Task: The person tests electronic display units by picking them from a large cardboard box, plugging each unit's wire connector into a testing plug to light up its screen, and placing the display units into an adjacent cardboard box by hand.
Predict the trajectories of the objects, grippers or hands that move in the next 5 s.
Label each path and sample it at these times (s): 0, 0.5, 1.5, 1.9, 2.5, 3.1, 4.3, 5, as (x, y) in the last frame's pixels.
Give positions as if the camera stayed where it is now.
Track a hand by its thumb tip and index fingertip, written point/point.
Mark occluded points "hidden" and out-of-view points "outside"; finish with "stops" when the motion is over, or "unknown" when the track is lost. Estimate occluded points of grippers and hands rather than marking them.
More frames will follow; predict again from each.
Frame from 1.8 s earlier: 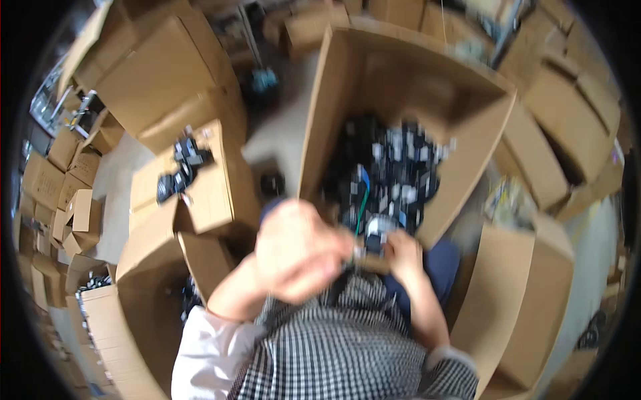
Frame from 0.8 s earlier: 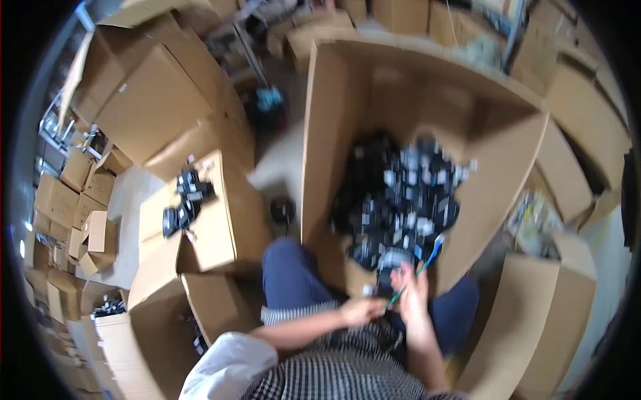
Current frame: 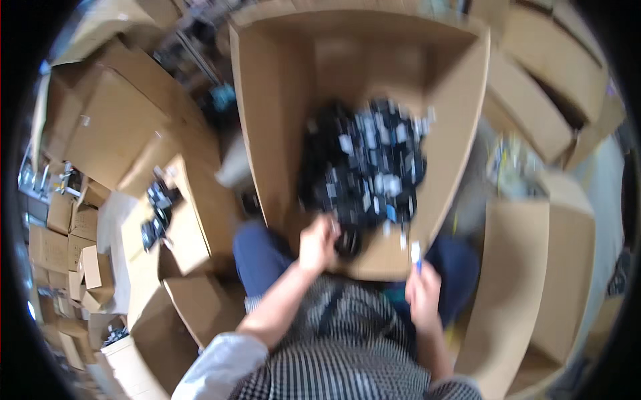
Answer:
white test plug with green and blue wires: (416, 252) (374, 289) (340, 306) (336, 315) (338, 290) (402, 233) (342, 274) (337, 285)
black display unit: (347, 240) (353, 267) (349, 275) (348, 282) (348, 265) (336, 265) (325, 256) (324, 261)
black display unit: hidden hidden hidden hidden (370, 210) (383, 211) (343, 249) (341, 252)
left hand: (336, 232)/(334, 224) (337, 304)/(344, 291) (331, 310)/(338, 300) (329, 318)/(338, 311) (333, 293)/(338, 290) (332, 282)/(332, 279) (337, 276)/(335, 270) (332, 287)/(332, 283)
right hand: (414, 272)/(407, 268) (367, 295)/(361, 298) (340, 308)/(342, 317) (342, 316)/(341, 326) (338, 289)/(339, 302) (413, 232)/(406, 226) (349, 275)/(345, 287) (342, 285)/(341, 297)

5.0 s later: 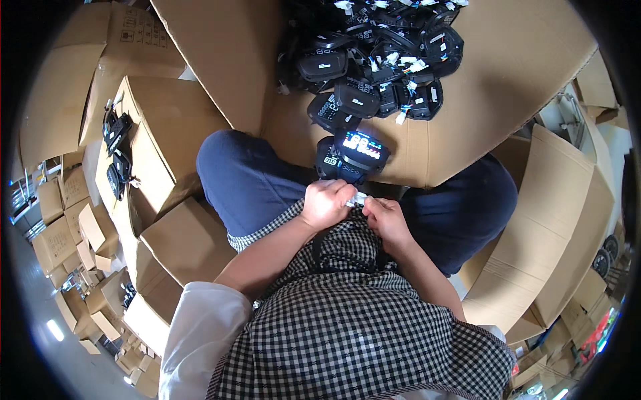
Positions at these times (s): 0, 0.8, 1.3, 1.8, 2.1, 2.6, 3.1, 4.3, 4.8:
white test plug with green and blue wires: (361, 200) (403, 110) (407, 54) (348, 180) (361, 203) (364, 192) (349, 210) (367, 214) (370, 215)
black display unit: (330, 158) (346, 155) (338, 147) (325, 162) (329, 160) (326, 157) (328, 155) (157, 322) (181, 296)
black display unit: (361, 152) (355, 126) (365, 137) (352, 154) (350, 155) (346, 146) hidden (165, 323) hidden
black display unit: hidden hidden (398, 92) (396, 147) (381, 157) (380, 152) (366, 154) (169, 328) hidden
left hand: (351, 198)/(350, 193) (355, 182)/(348, 174) (354, 179)/(352, 176) (349, 195)/(351, 168) (346, 185)/(350, 172) (348, 194)/(353, 184) (348, 213)/(349, 202) (127, 297)/(130, 298) (159, 259)/(160, 261)
right hand: (366, 196)/(365, 213) (404, 108)/(405, 114) (402, 61)/(402, 61) (358, 195)/(360, 189) (365, 209)/(368, 205) (371, 193)/(374, 211) (354, 209)/(361, 225) (369, 214)/(366, 228) (370, 218)/(367, 230)

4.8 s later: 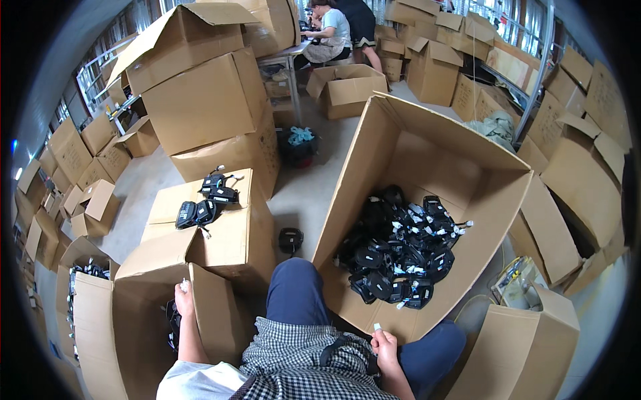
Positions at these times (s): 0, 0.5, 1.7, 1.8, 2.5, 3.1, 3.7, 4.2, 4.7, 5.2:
white test plug with green and blue wires: (378, 328) (391, 303) (411, 272) (411, 272) (398, 284) (375, 321) (367, 327) (371, 316) (362, 329) (367, 321)
black display unit: hidden hidden hidden hidden (437, 211) (370, 297) (356, 312) (350, 311) (345, 314) (351, 303)
left hand: (187, 282)/(181, 284) (238, 227)/(232, 213) (460, 232)/(469, 207) (460, 233)/(468, 208) (441, 246)/(439, 230) (362, 298)/(351, 295) (343, 306)/(342, 305) (352, 331)/(357, 318) (345, 339)/(348, 332) (355, 330)/(357, 322)
right hand: (378, 330)/(372, 338) (392, 308)/(385, 316) (416, 273)/(411, 280) (416, 274)/(411, 281) (399, 288)/(398, 298) (374, 322)/(373, 332) (367, 330)/(366, 338) (369, 320)/(364, 321) (360, 334)/(356, 340) (369, 326)/(370, 329)

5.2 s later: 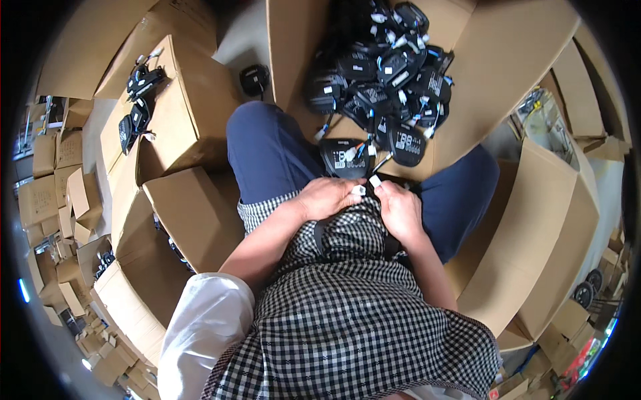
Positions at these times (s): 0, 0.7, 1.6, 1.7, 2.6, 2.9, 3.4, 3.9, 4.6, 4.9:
white test plug with green and blue wires: (376, 182) (368, 197) (359, 239) (355, 239) (360, 244) (365, 229) (366, 175) (384, 156) (376, 192) (394, 183)
black display unit: (344, 157) (353, 151) (335, 212) (330, 209) (336, 216) (339, 210) (339, 196) (349, 159) (352, 173) (344, 172)
black display unit: (406, 143) (406, 143) (406, 143) (406, 143) (406, 143) (406, 143) (406, 143) (401, 147) (393, 152) (386, 149)
left hand: (361, 201)/(362, 183) (363, 204)/(368, 189) (352, 252)/(347, 235) (348, 252)/(346, 238) (350, 251)/(351, 239) (356, 247)/(349, 233) (345, 239)/(348, 229) (355, 197)/(356, 186) (369, 224)/(379, 207) (369, 209)/(366, 198)
right hand: (379, 190)/(383, 194) (386, 202)/(383, 204) (362, 248)/(369, 240) (362, 251)/(370, 242) (363, 258)/(367, 247) (370, 237)/(373, 229) (371, 210)/(372, 193) (393, 159)/(395, 147) (380, 203)/(373, 195) (390, 191)/(382, 191)

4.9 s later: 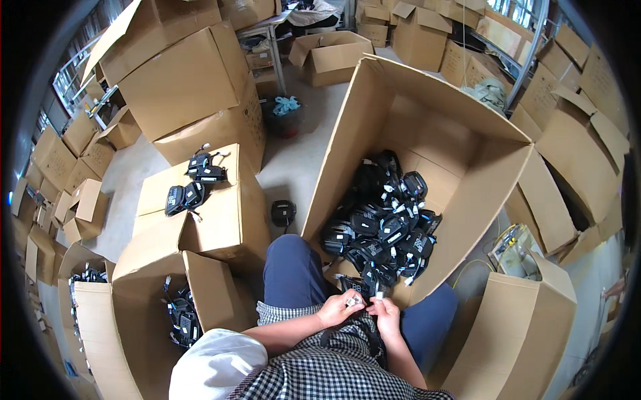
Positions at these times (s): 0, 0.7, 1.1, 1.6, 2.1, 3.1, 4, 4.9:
white test plug with green and blue wires: (380, 296) (369, 295) (371, 294) (364, 295) (410, 268) (391, 289) (372, 300) (354, 277)
black display unit: (350, 284) (353, 270) (358, 270) (353, 266) (369, 279) (353, 272) (354, 275) (252, 243)
black display unit: (375, 280) (370, 275) (374, 274) (372, 271) (369, 277) (357, 274) (358, 280) (260, 222)
black display unit: hidden hidden hidden hidden hidden (377, 268) (376, 269) (259, 210)
left hand: (362, 308)/(361, 302) (360, 300)/(364, 292) (361, 297)/(365, 291) (357, 298)/(362, 291) (362, 282)/(363, 275) (372, 294)/(383, 286) (361, 302)/(370, 294) (196, 251)/(195, 247)
right hand: (376, 301)/(370, 301) (377, 297)/(374, 311) (376, 295)/(372, 304) (368, 295)/(366, 305) (406, 272)/(400, 274) (392, 293)/(383, 295) (377, 301)/(374, 312) (357, 277)/(358, 263)

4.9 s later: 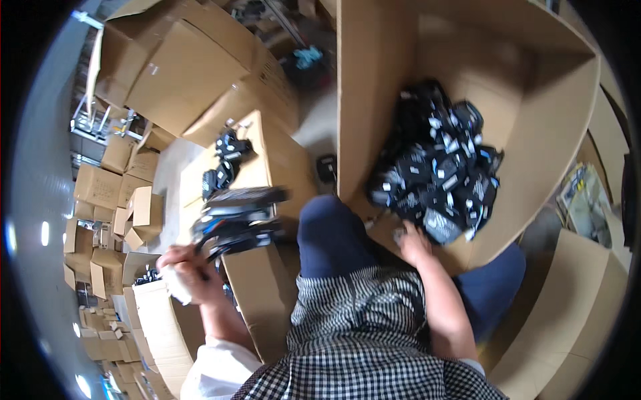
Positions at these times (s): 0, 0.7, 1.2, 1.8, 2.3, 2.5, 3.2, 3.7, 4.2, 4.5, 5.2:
white test plug with green and blue wires: (399, 237) (385, 262) (399, 245) (420, 257) (407, 266) (421, 215) (401, 218) (427, 255) (418, 258) (416, 263) (456, 212)
black display unit: (245, 238) (231, 304) hidden hidden hidden hidden hidden hidden hidden hidden hidden
black display unit: (441, 226) (427, 237) (423, 222) (417, 233) (404, 233) (401, 231) (388, 220) (397, 227) (401, 224) (401, 225) (397, 214)
black display unit: hidden hidden hidden hidden hidden hidden (408, 197) (419, 228) (424, 230) (423, 230) (424, 220)
left hand: (183, 264)/(188, 256) (226, 274)/(217, 267) (394, 253)/(406, 225) (413, 265)/(419, 252) (402, 271)/(408, 258) (400, 265)/(398, 258) (389, 243)/(393, 231) (413, 263)/(419, 252) (409, 257)/(411, 251) (409, 264)/(412, 257) (404, 265)/(405, 256)
right hand: (402, 237)/(403, 220) (388, 268)/(390, 265) (400, 255)/(400, 252) (422, 263)/(423, 269) (417, 265)/(418, 268) (425, 219)/(425, 221) (408, 224)/(410, 222) (426, 259)/(418, 258) (418, 262)/(417, 270) (421, 267)/(419, 278) (453, 219)/(455, 218)

